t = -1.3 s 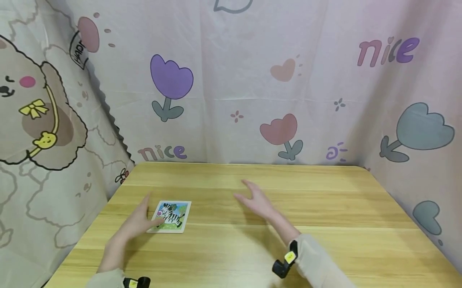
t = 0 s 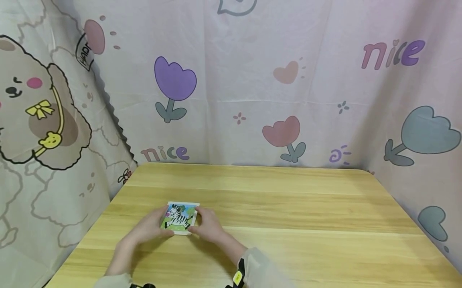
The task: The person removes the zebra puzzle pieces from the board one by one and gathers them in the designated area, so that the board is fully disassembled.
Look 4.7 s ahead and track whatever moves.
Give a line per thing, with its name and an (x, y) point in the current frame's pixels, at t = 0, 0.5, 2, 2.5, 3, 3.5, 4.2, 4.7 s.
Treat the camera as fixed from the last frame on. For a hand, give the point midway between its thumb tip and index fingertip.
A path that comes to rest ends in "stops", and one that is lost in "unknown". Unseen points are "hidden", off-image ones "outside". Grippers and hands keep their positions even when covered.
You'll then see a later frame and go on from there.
zebra puzzle board: (180, 218) (192, 221) (243, 227) (252, 228) stops
blue zebra-ear puzzle piece: (173, 209) (185, 211) (233, 217) (242, 217) stops
zebra-mane puzzle piece: (182, 210) (193, 213) (243, 218) (252, 218) stops
sky and tree puzzle piece: (191, 210) (203, 214) (253, 218) (262, 219) stops
pink zebra-muzzle puzzle piece: (170, 217) (182, 219) (232, 226) (242, 225) stops
striped zebra-body puzzle piece: (180, 219) (191, 222) (243, 228) (252, 229) stops
zebra-tail puzzle piece: (189, 219) (200, 224) (253, 229) (262, 229) stops
left hand: (165, 221) (178, 224) (223, 234) (235, 236) (236, 239) (239, 250) stops
right hand: (185, 222) (200, 221) (255, 226) (264, 226) (262, 222) (242, 218) (238, 220) (238, 220)

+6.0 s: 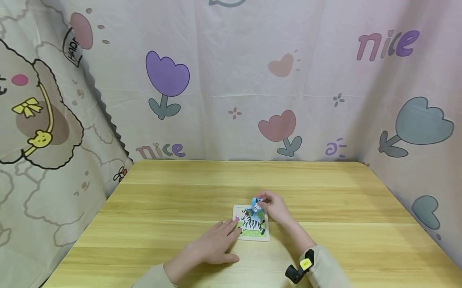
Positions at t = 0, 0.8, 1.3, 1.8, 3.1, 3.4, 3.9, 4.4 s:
blue zebra-ear puzzle piece: (257, 204) (290, 201) (285, 200) stops
right hand: (253, 203) (288, 199) (284, 199) (280, 194) (239, 216) (239, 216) (242, 211) (242, 210)

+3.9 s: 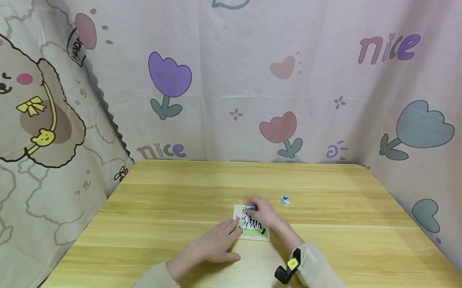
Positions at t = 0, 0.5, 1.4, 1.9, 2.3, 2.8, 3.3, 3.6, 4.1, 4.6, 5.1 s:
zebra-mane puzzle piece: (250, 208) (250, 209) (266, 197) (298, 196) (296, 199) stops
left hand: (237, 245) (242, 244) (247, 244) (246, 244) (243, 245) unknown
right hand: (242, 212) (243, 211) (261, 199) (294, 196) (295, 200) (296, 197) (268, 203) (255, 214) (252, 219) (252, 220) (255, 213)

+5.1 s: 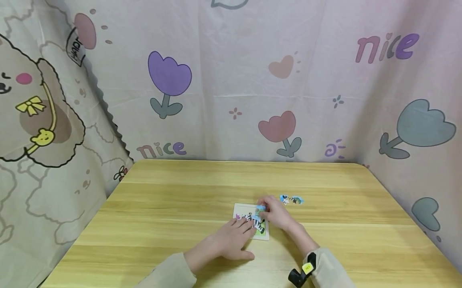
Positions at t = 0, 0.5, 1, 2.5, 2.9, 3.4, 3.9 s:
sky and tree puzzle piece: (260, 210) (276, 205) (312, 201) hidden (308, 200) stops
left hand: (252, 245) (251, 246) (245, 245) (235, 245) unknown
right hand: (254, 212) (270, 205) (308, 200) (293, 193) (261, 202) (240, 216) (239, 218)

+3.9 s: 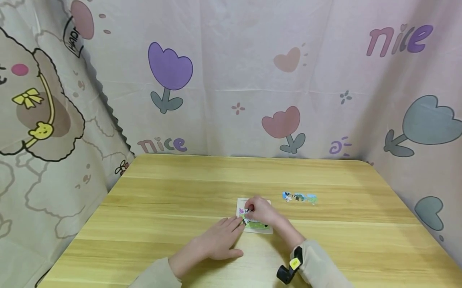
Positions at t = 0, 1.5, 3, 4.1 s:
pink zebra-muzzle puzzle piece: (244, 212) (264, 202) (288, 207) (288, 207)
right hand: (241, 215) (260, 205) (288, 206) (250, 215)

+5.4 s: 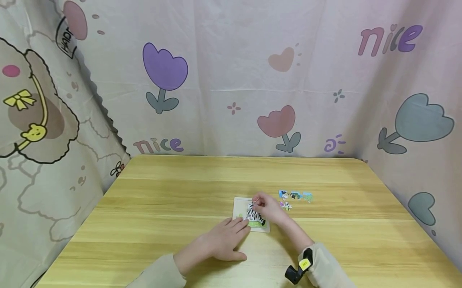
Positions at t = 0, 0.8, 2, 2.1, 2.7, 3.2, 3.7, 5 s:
striped zebra-body puzzle piece: (253, 211) (289, 208) (297, 207) stops
right hand: (249, 207) (287, 203) (297, 207) (297, 206) (280, 200) (257, 210) (256, 215) (255, 211)

